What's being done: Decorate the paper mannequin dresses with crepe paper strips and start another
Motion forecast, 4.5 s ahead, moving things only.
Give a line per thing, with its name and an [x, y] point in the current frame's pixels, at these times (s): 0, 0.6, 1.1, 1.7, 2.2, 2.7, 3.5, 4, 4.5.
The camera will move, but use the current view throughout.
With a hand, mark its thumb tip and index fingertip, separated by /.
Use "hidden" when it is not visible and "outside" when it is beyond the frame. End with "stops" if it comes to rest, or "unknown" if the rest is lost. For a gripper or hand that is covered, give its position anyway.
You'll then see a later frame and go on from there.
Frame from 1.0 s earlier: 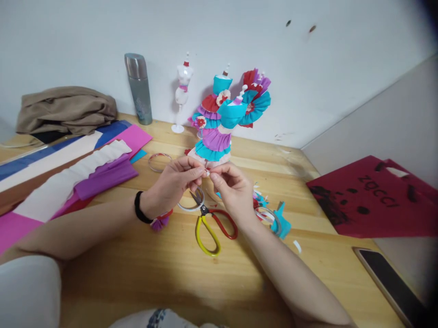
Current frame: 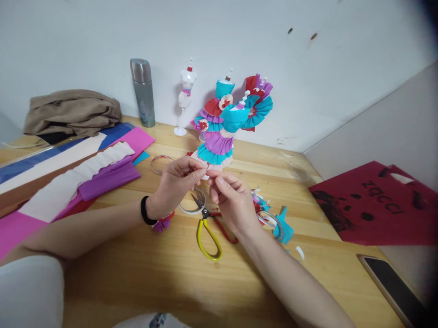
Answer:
small piece of double-sided tape: [207, 175] [211, 173] [216, 175] [217, 173] [210, 176] [207, 179] [208, 178] [211, 175] [212, 175]
left hand: [212, 171]/[204, 175] [206, 182]/[212, 183] [208, 187]/[214, 183] [211, 176]/[221, 177] [212, 176]/[209, 178] [200, 179]/[196, 187] [200, 175]/[196, 181] [210, 177]/[201, 182] [210, 180]/[201, 185]
right hand: [213, 178]/[209, 173] [212, 179]/[212, 186] [216, 178]/[217, 187] [219, 174]/[220, 182] [206, 182]/[210, 187] [202, 187]/[203, 191] [217, 176]/[208, 173] [210, 180]/[211, 181] [212, 180]/[214, 185]

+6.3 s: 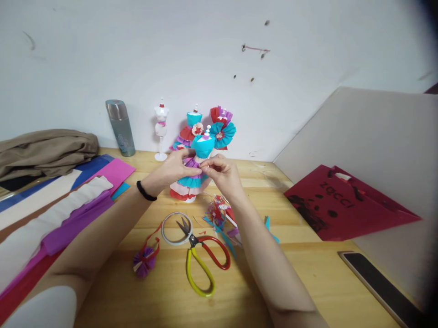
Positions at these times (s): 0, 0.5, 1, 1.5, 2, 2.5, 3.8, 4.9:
left hand: [204, 173]/[204, 158] [200, 174]/[202, 162] [199, 175]/[202, 163] [201, 170]/[200, 166] [200, 166]/[200, 163] [204, 167]/[204, 162] [202, 172]/[207, 154] [180, 163]/[179, 171]
right hand: [202, 168]/[200, 169] [200, 169]/[199, 170] [199, 168]/[198, 171] [200, 167]/[199, 171] [199, 166]/[196, 168] [202, 165]/[201, 162] [198, 165]/[206, 163] [211, 162]/[214, 156]

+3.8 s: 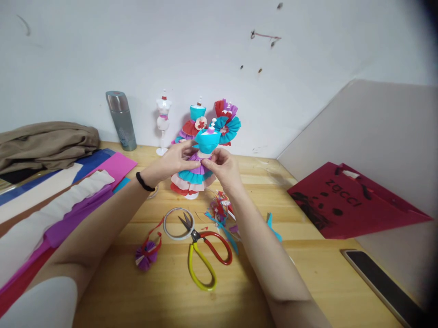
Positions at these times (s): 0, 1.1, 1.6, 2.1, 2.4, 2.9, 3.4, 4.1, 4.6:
purple paper flower with red ribbon: [146, 255] [146, 255] [147, 256] [154, 249] [153, 248] [158, 242] [159, 243] [183, 208] [197, 176]
left hand: [206, 167]/[210, 148] [183, 157]/[182, 166] [140, 259]/[149, 257] [142, 248]/[154, 249] [132, 253]/[159, 237] [145, 251]/[151, 256] [152, 249]/[153, 250] [171, 215]/[165, 218] [203, 181]/[190, 181]
right hand: [201, 160]/[210, 158] [214, 157]/[217, 151] [238, 160]/[230, 149] [229, 168]/[228, 175] [204, 204]/[206, 214] [199, 205]/[198, 214] [182, 221]/[178, 227] [182, 222]/[168, 194] [196, 178]/[200, 176]

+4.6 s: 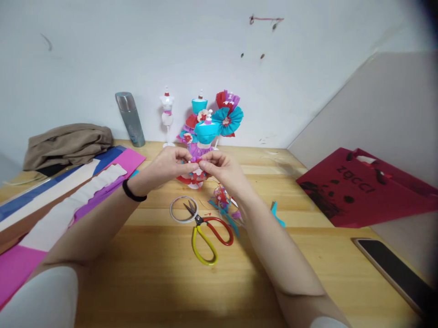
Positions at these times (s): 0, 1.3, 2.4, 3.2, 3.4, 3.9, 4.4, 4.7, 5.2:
purple paper flower with red ribbon: [196, 164] [186, 143] [196, 159] [197, 156] [198, 154] stops
left hand: [201, 168]/[190, 169] [196, 142]/[193, 143] unknown
right hand: [194, 164]/[199, 164] [204, 184]/[203, 188] [204, 159]/[208, 161] [203, 154]/[208, 156] [203, 154]/[208, 157] [203, 154]/[207, 156] [203, 160]/[216, 160] [202, 164]/[215, 167] [200, 158]/[211, 149]

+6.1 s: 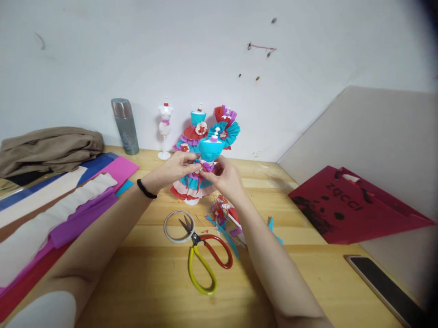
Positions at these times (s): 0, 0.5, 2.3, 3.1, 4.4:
narrow teal crepe paper strip: [227, 236] [227, 236] [227, 234] [228, 216] [216, 227]
left hand: [204, 169]/[197, 172] [209, 168]/[211, 156] [205, 150]/[192, 201] [223, 202]/[219, 208] [201, 216]/[196, 220]
right hand: [199, 170]/[206, 165] [201, 172]/[205, 167] [225, 220]/[228, 224] [223, 214]/[227, 213] [238, 220]/[240, 222]

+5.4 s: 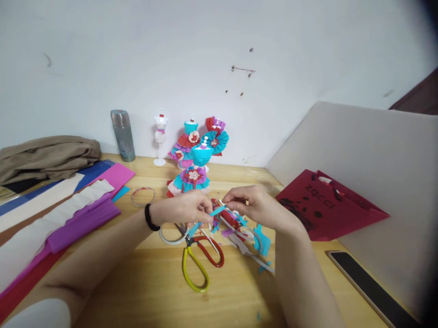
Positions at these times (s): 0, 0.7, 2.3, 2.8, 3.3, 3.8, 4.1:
narrow teal crepe paper strip: [211, 215] [212, 194] [204, 213] [203, 239] [197, 218] [200, 207] [193, 205]
thin white tape roll: [173, 232] [173, 232] [175, 226] [164, 224] [148, 221] stops
left hand: [216, 225]/[205, 222] [198, 202]/[191, 204] [170, 240]/[173, 238] unknown
right hand: [225, 204]/[224, 209] [227, 190]/[228, 191] [210, 207]/[213, 213] [208, 230]/[208, 238] [202, 210]/[207, 216] [206, 208]/[207, 206] [209, 224]/[210, 230]

